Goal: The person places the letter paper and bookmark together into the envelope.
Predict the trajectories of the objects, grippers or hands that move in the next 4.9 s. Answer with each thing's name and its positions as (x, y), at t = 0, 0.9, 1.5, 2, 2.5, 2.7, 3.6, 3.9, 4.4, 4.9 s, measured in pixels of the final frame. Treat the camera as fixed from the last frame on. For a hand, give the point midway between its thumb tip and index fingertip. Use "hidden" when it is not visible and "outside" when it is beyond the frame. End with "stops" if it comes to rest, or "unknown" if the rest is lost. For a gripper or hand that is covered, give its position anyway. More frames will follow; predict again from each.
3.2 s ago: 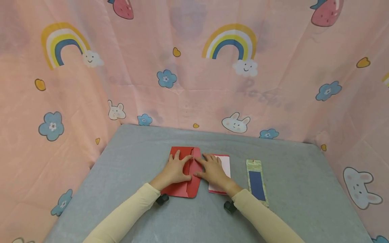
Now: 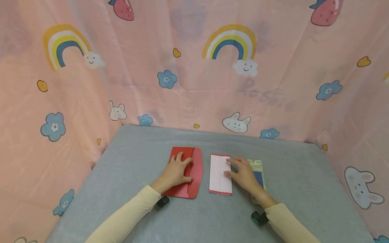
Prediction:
folded white letter paper with red edges: (221, 175) (221, 175) (221, 174) (221, 175) (221, 173) (220, 172) (213, 168) (209, 168) (206, 169) (204, 168)
right hand: (231, 166) (231, 169) (230, 169) (231, 168) (232, 166) (232, 165) (224, 162) (221, 162) (217, 162) (215, 161)

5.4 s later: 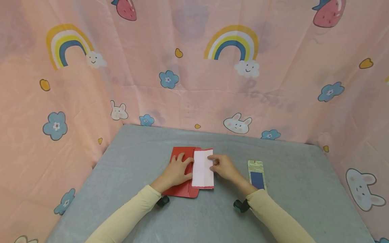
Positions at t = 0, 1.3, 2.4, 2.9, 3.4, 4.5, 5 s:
folded white letter paper with red edges: (203, 169) (199, 170) (199, 170) (199, 170) (198, 170) stops
right hand: (214, 162) (209, 163) (215, 161) (214, 162) (212, 163) (207, 163) (205, 163)

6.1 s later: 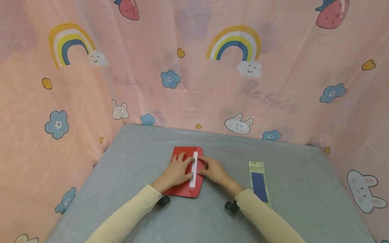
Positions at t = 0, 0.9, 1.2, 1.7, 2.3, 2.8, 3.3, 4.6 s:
right hand: (203, 164) (200, 164) (200, 164) (200, 163) (199, 164) (199, 164) (202, 162) (236, 164)

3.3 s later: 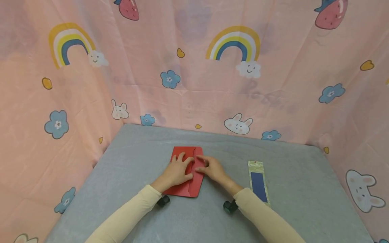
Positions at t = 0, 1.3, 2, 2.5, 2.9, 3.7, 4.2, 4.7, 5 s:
right hand: (202, 162) (235, 164) (250, 165) (257, 165) (260, 167) (259, 172) (261, 173) (261, 168) (262, 167)

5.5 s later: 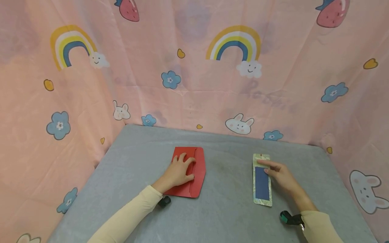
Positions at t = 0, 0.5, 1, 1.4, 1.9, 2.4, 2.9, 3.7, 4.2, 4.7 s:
green and blue bookmark: (262, 180) (260, 178) (256, 178) (253, 178) (249, 176) (243, 174) (236, 174) (227, 174) (222, 173) (218, 173)
right hand: (265, 164) (264, 163) (260, 163) (257, 163) (253, 163) (249, 162) (242, 163) (234, 163) (229, 162) (225, 161)

